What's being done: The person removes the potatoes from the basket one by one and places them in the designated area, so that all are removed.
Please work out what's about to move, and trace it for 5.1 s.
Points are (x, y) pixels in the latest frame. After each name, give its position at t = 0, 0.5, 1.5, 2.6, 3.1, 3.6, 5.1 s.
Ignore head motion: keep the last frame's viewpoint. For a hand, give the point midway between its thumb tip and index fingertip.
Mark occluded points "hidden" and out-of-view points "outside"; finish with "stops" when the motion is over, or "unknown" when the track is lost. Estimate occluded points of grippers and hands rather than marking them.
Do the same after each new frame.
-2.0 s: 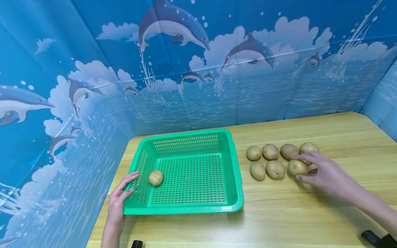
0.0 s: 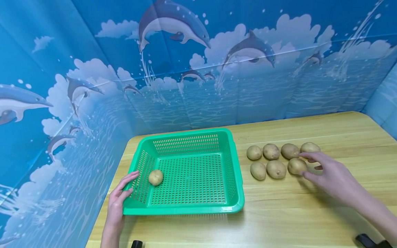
right hand: (305, 163) (280, 162) (232, 163) (191, 158) (172, 156) (161, 161) (159, 178)

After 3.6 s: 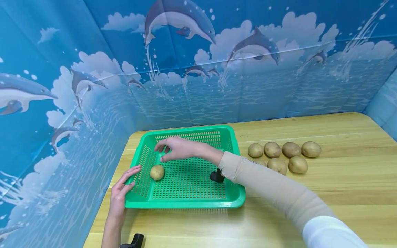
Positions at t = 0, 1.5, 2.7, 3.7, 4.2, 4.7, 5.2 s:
yellow potato: (158, 173) (157, 173) (156, 168) (151, 155) (149, 148) (153, 142) (159, 140)
right hand: (164, 156) (161, 173) (162, 171) (156, 158) (153, 151) (157, 145) (163, 143)

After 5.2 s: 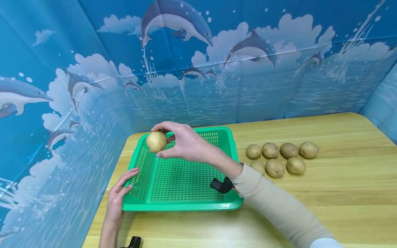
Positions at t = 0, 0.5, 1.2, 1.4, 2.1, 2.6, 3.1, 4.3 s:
yellow potato: (156, 142) (170, 142) (202, 153) (212, 156) (243, 166) (269, 168) (297, 168) (318, 168)
right hand: (160, 145) (175, 144) (206, 156) (216, 159) (248, 168) (273, 170) (301, 170) (320, 168)

